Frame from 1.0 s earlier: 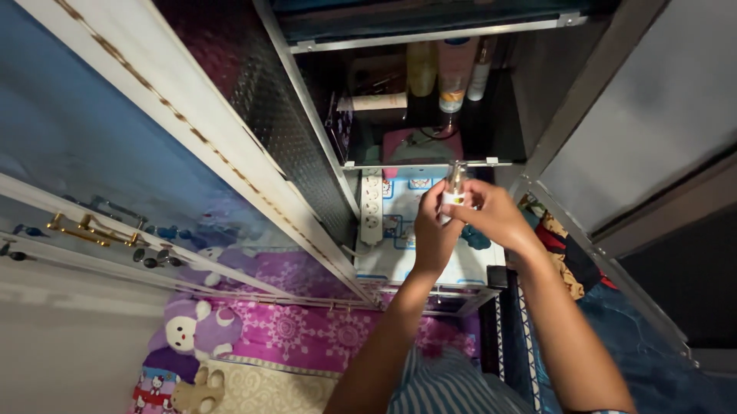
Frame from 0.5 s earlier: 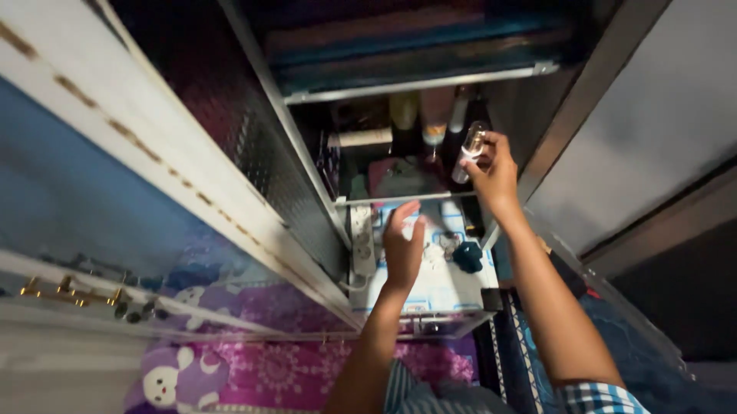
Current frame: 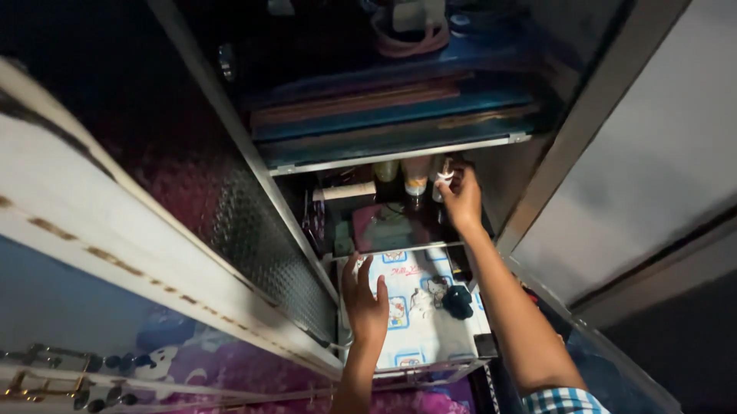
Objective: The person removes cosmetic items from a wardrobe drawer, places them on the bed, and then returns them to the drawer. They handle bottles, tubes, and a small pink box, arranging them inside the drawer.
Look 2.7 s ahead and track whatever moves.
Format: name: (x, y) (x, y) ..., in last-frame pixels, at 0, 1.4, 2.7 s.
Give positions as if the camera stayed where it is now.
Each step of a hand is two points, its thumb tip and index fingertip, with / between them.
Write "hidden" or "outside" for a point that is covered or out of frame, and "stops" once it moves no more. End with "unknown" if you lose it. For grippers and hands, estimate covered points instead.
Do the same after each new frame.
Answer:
small white bottle with gold cap: (443, 181) (442, 174) (450, 166)
left hand: (378, 275)/(370, 258) (373, 280)/(360, 255) (373, 279)/(354, 256)

